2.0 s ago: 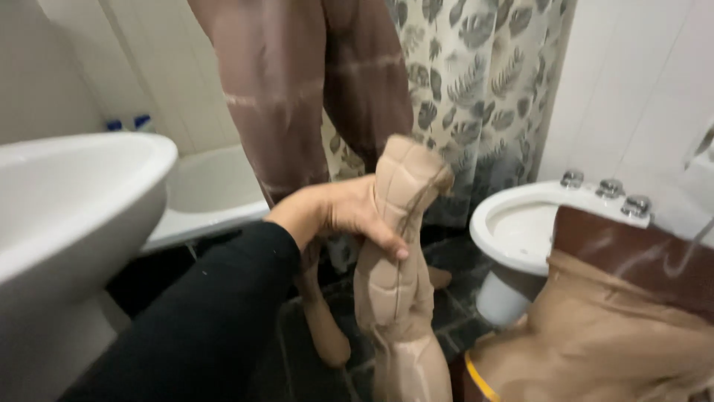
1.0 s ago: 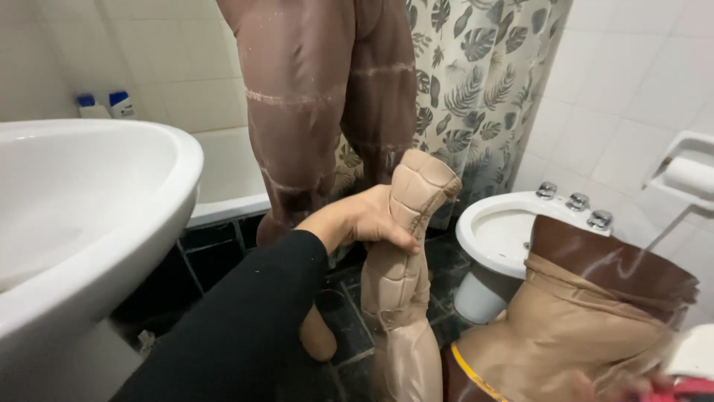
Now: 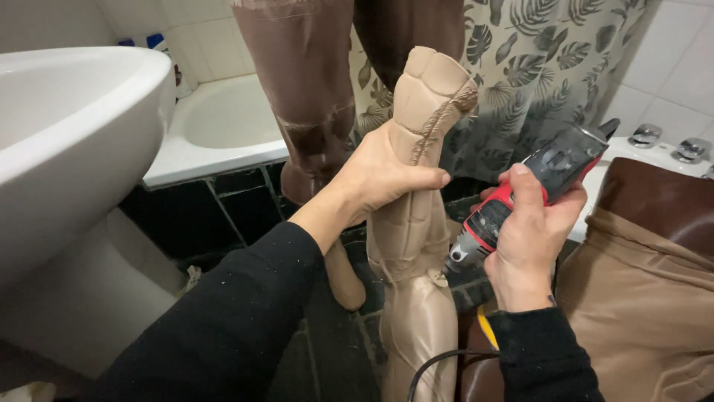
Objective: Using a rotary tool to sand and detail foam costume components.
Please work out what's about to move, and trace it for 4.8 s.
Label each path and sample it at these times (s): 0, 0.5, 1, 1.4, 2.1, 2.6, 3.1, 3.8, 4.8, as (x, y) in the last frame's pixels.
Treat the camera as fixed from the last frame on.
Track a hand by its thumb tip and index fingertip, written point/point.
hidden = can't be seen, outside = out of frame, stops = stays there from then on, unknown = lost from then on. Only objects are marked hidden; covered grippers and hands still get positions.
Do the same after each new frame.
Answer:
red and black rotary tool: (529, 194) (521, 193) (519, 196) (531, 195) (537, 206) (542, 200) (533, 207) (525, 229) (520, 290)
right hand: (520, 167)/(544, 167) (508, 165)/(548, 160) (504, 173)/(549, 166) (521, 168)/(562, 164) (522, 179)/(566, 170) (536, 178)/(571, 174) (517, 189)/(574, 178) (501, 216)/(585, 193) (529, 282)/(524, 260)

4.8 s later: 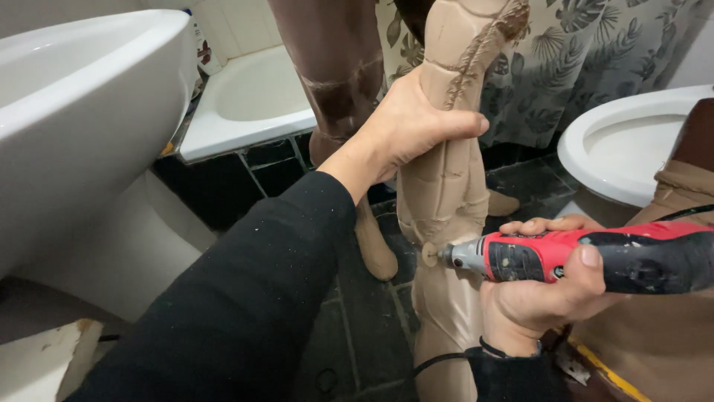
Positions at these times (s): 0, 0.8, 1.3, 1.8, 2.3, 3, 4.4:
red and black rotary tool: (575, 257) (570, 268) (577, 266) (568, 268) (579, 271) (585, 263) (584, 275)
right hand: (588, 246)/(580, 223) (588, 266)/(573, 238) (594, 265)/(579, 235) (588, 262)/(582, 234) (604, 271)/(578, 241) (651, 266)/(601, 239) (646, 286)/(601, 252)

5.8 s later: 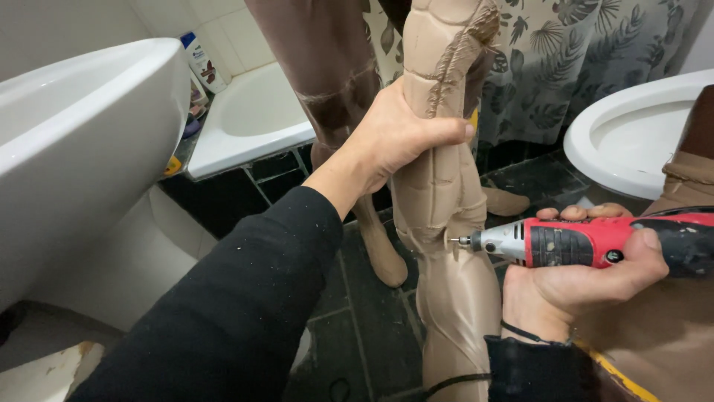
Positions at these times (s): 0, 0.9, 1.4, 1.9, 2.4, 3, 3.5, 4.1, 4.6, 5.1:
red and black rotary tool: (589, 243) (588, 250) (593, 255) (589, 261) (576, 260) (597, 244) (593, 247) (596, 245) (611, 240) (607, 237)
right hand: (652, 241)/(603, 218) (647, 250)/(599, 223) (662, 261)/(612, 223) (662, 272)/(609, 228) (640, 268)/(596, 229) (670, 251)/(610, 226) (656, 250)/(608, 221) (665, 250)/(610, 227) (691, 247)/(630, 213) (684, 243)/(628, 213)

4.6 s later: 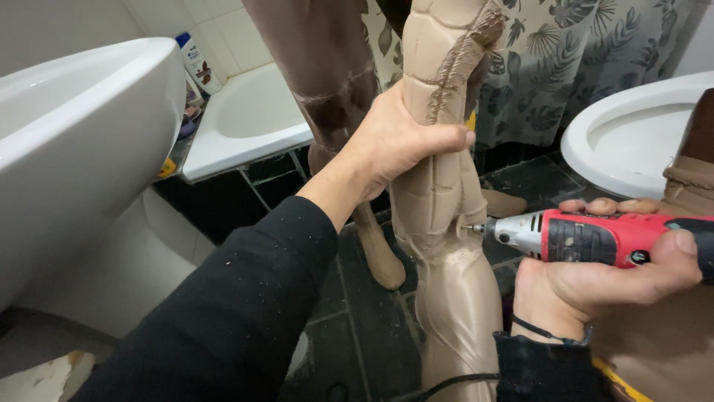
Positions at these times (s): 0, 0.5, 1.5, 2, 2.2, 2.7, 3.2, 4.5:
red and black rotary tool: (608, 240) (604, 238) (592, 172) (576, 165) (578, 169) (577, 170) (580, 172) (585, 211)
right hand: (688, 248)/(627, 213) (681, 244)/(625, 214) (611, 136)/(619, 133) (588, 122)/(587, 129) (588, 129)/(601, 127) (576, 141)/(616, 121) (568, 150)/(640, 121) (591, 193)/(654, 166)

